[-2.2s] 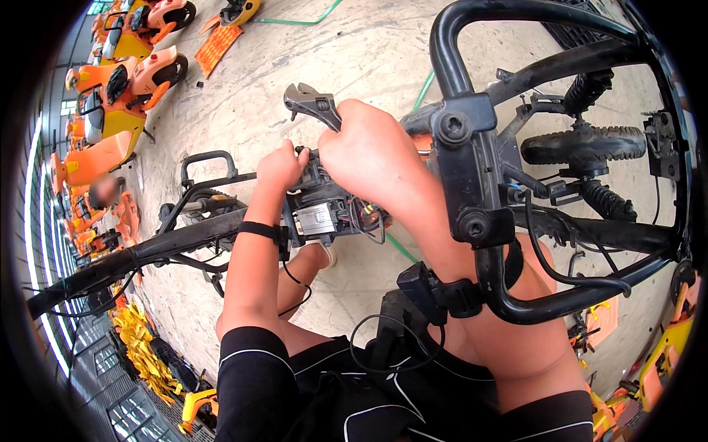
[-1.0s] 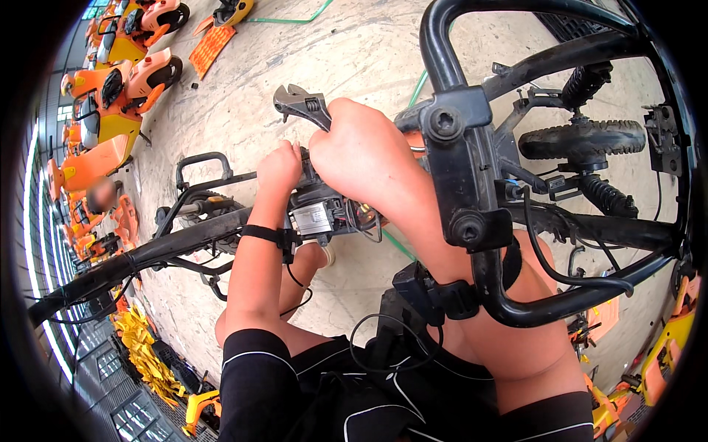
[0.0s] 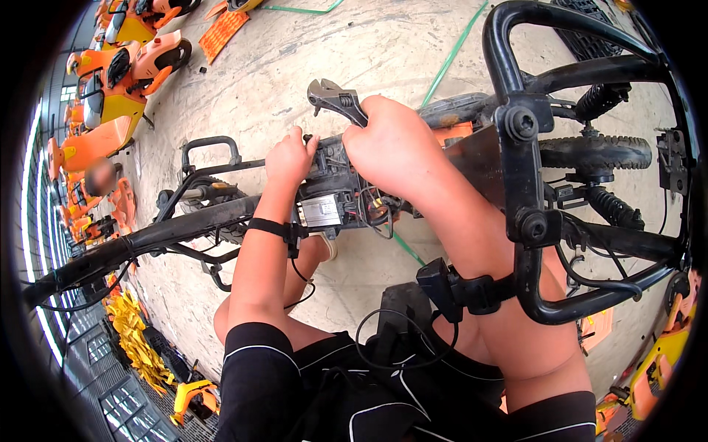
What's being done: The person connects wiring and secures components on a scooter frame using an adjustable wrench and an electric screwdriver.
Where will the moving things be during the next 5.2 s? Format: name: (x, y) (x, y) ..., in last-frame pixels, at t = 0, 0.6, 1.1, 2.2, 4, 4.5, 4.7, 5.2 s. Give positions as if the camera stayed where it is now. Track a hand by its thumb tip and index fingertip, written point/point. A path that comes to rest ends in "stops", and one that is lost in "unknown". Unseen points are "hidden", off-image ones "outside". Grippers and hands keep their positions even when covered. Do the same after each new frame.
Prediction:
black adjustable wrench: (351, 107) (348, 107) (325, 103) (341, 107) stops
left hand: (313, 138)/(298, 142) (312, 136)/(298, 141) (327, 145)/(314, 123) (311, 135)/(298, 145) (306, 129)/(298, 143) (306, 129)/(300, 149) (301, 130)/(305, 151) (309, 133)/(296, 144)

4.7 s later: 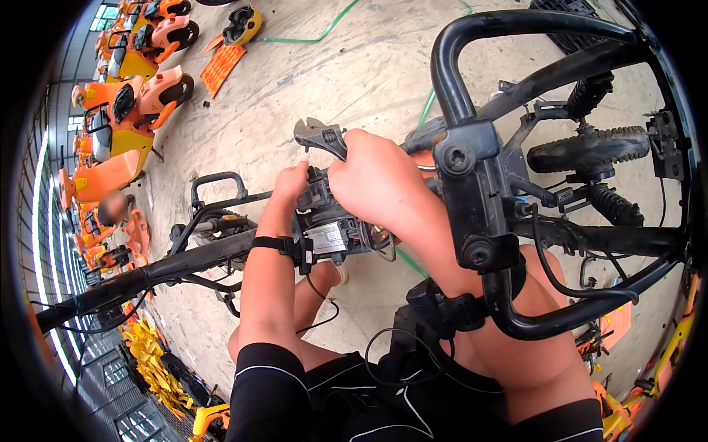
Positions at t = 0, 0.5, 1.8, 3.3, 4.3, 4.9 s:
black adjustable wrench: (334, 141) (333, 141) (335, 142) (295, 224) (307, 235) (313, 206)
left hand: (303, 161)/(309, 180) (310, 163)/(300, 174) (269, 177)/(281, 185) (277, 240)/(296, 246) (282, 212)/(286, 214) (311, 191)/(303, 199)
right hand: (345, 164)/(355, 164) (339, 158)/(348, 158) (341, 163)/(354, 160) (305, 253)/(324, 240) (376, 288)/(383, 272) (578, 334)/(582, 328)

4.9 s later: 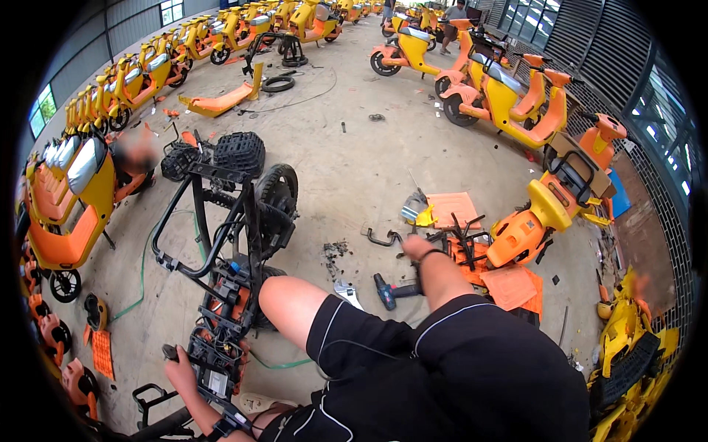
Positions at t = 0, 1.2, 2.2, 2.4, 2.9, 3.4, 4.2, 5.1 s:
black adjustable wrench: (188, 358) (254, 405) (232, 368) (223, 359) (231, 352) (238, 352) stops
teal cordless electric screwdriver: (393, 292) (389, 290) (367, 246) (354, 206) (371, 150) (349, 189) (442, 228) (378, 172)
left hand: (178, 346)/(183, 361) (246, 394)/(246, 403) (226, 358)/(228, 368) (215, 349)/(217, 360) (228, 343)/(223, 352) (235, 341)/(231, 352) (233, 340)/(227, 351) (233, 336)/(227, 347)
right hand: (408, 252)/(408, 248) (389, 314)/(401, 292) (375, 239)/(371, 250) (369, 192)/(364, 202) (382, 159)/(342, 149) (337, 186)/(338, 190) (436, 216)/(435, 215) (379, 175)/(361, 168)

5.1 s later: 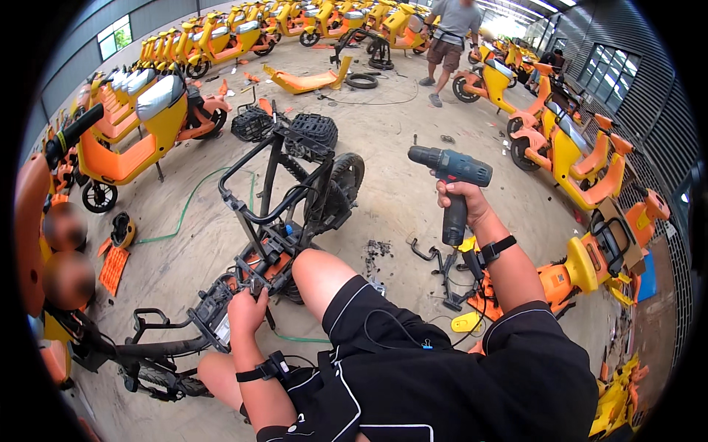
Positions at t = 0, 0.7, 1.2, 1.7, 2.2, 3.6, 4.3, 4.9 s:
black adjustable wrench: (263, 302) (262, 298) (246, 286) (186, 305) (178, 305) (189, 291) (215, 273) (212, 280)
teal cordless electric screwdriver: (454, 180) (433, 234) (464, 160) (464, 120) (456, 95) hidden hidden hidden
left hand: (265, 290)/(253, 299) (266, 290)/(256, 297) (249, 279)/(244, 290) (170, 316)/(185, 318) (162, 314)/(174, 316) (173, 287)/(185, 289) (204, 260)/(213, 271) (198, 268)/(209, 278)
right hand: (450, 186)/(435, 176) (435, 218)/(429, 220) (467, 145)/(464, 151) (464, 100)/(462, 109) (448, 76)/(447, 90) (368, 354)/(362, 362) (361, 368)/(361, 372) (295, 309)/(290, 305)

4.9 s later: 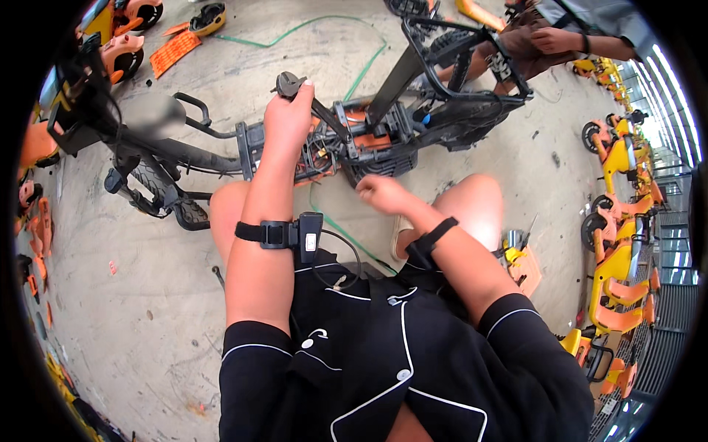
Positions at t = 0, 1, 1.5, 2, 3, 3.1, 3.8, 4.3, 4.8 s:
black adjustable wrench: (315, 106) (334, 144) (357, 144) (349, 156) (357, 160) (362, 158) (318, 154) hidden hidden
left hand: (311, 81)/(311, 101) (336, 122)/(327, 134) (362, 122)/(350, 136) (355, 122)/(348, 149) (355, 118)/(366, 142) (365, 119)/(370, 144) (324, 106)/(325, 124) (312, 92)/(309, 109) (323, 94)/(314, 94)
right hand: (363, 195)/(359, 187) (376, 145)/(371, 143) (373, 137)/(365, 133) (372, 124)/(366, 121) (344, 137)/(329, 146) (349, 133)/(337, 142) (345, 148)/(353, 165) (350, 142)/(359, 157) (348, 141)/(356, 155)

